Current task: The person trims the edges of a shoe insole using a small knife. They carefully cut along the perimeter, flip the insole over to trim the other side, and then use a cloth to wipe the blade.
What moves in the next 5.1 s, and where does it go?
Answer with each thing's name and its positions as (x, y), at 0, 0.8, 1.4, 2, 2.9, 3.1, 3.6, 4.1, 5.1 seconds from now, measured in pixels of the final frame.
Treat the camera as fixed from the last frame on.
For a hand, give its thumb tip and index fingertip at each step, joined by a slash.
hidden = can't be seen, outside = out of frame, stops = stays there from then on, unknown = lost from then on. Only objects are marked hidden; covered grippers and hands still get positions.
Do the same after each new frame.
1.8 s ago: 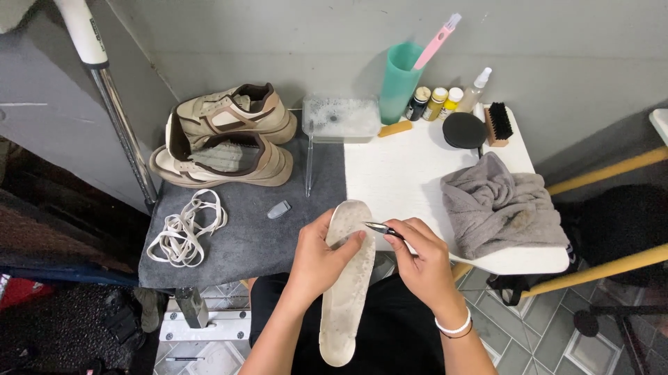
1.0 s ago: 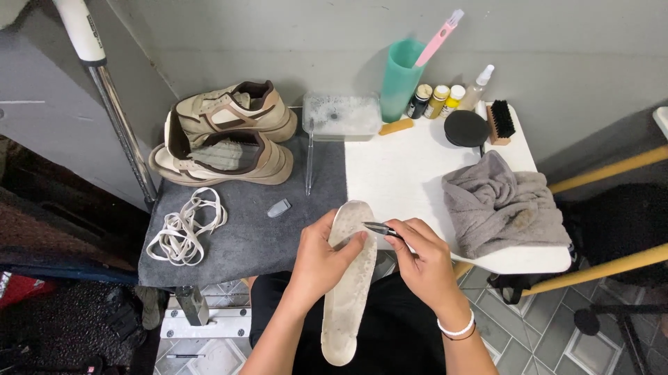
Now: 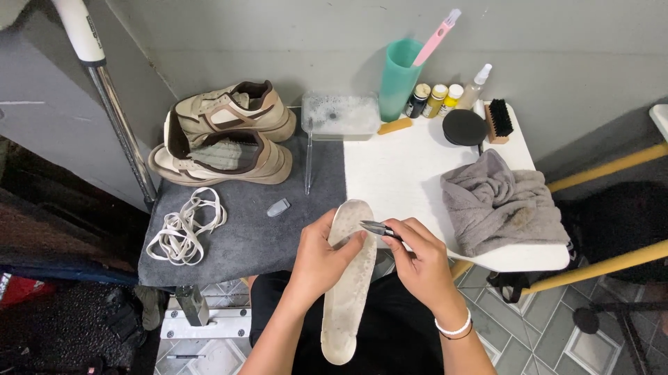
off-white shoe insole: (348, 282) (346, 283) (346, 284) (356, 264) (306, 231) (311, 238) (325, 241) (331, 239) (328, 244)
small black thread snips: (384, 230) (390, 225) (386, 235) (406, 214) (377, 300) (378, 290) (379, 272) (383, 278) (378, 295)
left hand: (364, 231)/(365, 228) (364, 234)/(367, 220) (364, 236)/(368, 225) (350, 224)/(362, 235) (271, 198)/(290, 213) (279, 201)/(276, 233) (293, 202)/(294, 233) (299, 196)/(309, 223) (297, 199)/(294, 229)
right hand: (387, 238)/(382, 224) (394, 233)/(393, 220) (388, 242)/(385, 228) (368, 225)/(393, 202) (373, 317)/(360, 346) (369, 272)/(364, 271) (371, 280)/(368, 298) (374, 276)/(367, 291) (378, 305)/(370, 309)

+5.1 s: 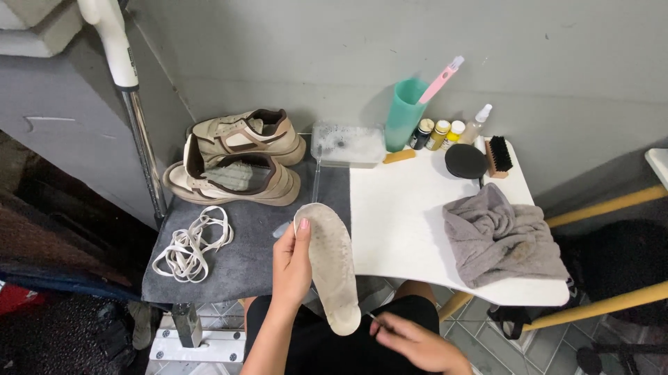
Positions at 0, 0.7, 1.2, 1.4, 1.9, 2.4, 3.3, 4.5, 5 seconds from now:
off-white shoe insole: (331, 268) (369, 267) (374, 252) stops
small black thread snips: (378, 322) (436, 268) (424, 257) (417, 255) (408, 257) (404, 263) (517, 298) (487, 288) (488, 291)
small translucent blue-gray blade cap: (281, 229) (281, 229) (284, 228) (285, 228) (309, 232) (316, 233) (313, 237) stops
left hand: (305, 222)/(300, 251) (368, 216)/(367, 200) (321, 235)/(316, 219) (294, 244)/(283, 227) (304, 235)/(309, 237) (311, 242)/(317, 232) (468, 264)/(474, 263) (480, 271)/(482, 276) (487, 263)/(489, 268)
right hand: (378, 332)/(370, 336) (429, 279)/(440, 261) (425, 266)/(428, 253) (417, 263)/(422, 251) (410, 266)/(412, 253) (405, 272)/(407, 259) (510, 303)/(522, 294) (477, 294)/(488, 286) (478, 295)/(491, 291)

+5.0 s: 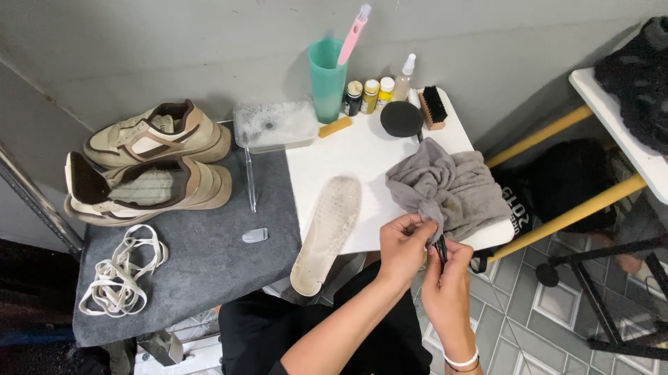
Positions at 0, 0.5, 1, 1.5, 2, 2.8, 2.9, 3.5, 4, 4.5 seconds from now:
small black thread snips: (440, 248) (465, 245) (447, 240) (483, 254) (447, 256) (332, 254) (332, 254) hidden hidden hidden
small translucent blue-gray blade cap: (255, 235) (255, 235) (255, 235) (255, 235) (268, 241) (295, 251) (295, 253) (288, 241) (327, 241) (355, 245)
left hand: (434, 222)/(436, 227) (417, 209)/(418, 204) (437, 226)/(435, 219) (449, 233)/(465, 212) (281, 238)/(288, 218) (300, 257)/(305, 243) (300, 256)/(306, 245) (293, 245)/(290, 233) (328, 253)/(333, 231) (353, 256)/(359, 244)
right hand: (432, 254)/(443, 247) (469, 257)/(450, 246) (449, 244)/(439, 239) (486, 262)/(475, 258) (443, 259)/(447, 243) (349, 258)/(337, 244) (348, 258)/(337, 245) (411, 243)/(416, 237) (528, 216)/(525, 216) (473, 230)/(472, 233)

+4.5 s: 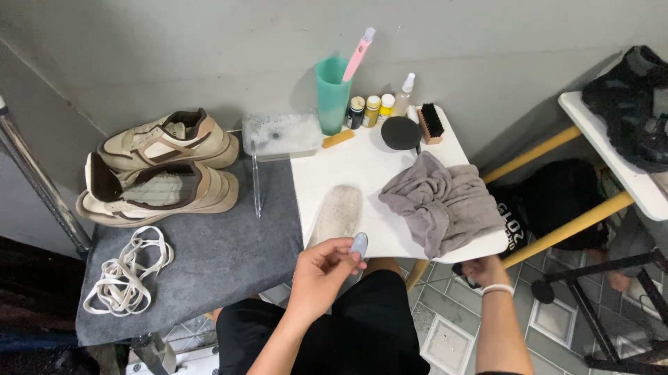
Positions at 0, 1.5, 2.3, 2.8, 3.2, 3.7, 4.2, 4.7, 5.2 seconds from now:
off-white shoe insole: (334, 232) (334, 232) (334, 232) (334, 232) (334, 232) (327, 237) (325, 231) (292, 239) (296, 234)
small black thread snips: hidden (358, 258) (344, 256) (363, 184) (378, 158) (382, 165) stops
small translucent blue-gray blade cap: (359, 245) (313, 233) (329, 242) (349, 171) (370, 152) stops
left hand: (356, 256)/(362, 245) (309, 238)/(312, 239) (323, 247)/(327, 248) (314, 248)/(319, 243) (303, 250)/(305, 242) (306, 256)/(303, 240) (311, 257)/(312, 242) (298, 264)/(298, 226) (302, 260)/(298, 230)
right hand: (471, 241)/(470, 244) (355, 277)/(361, 247) (347, 269)/(343, 250) (366, 193)/(366, 183) (385, 165)/(390, 165) (356, 208)/(359, 204) (351, 223)/(348, 222) (412, 220)/(404, 208) (422, 230)/(474, 192)

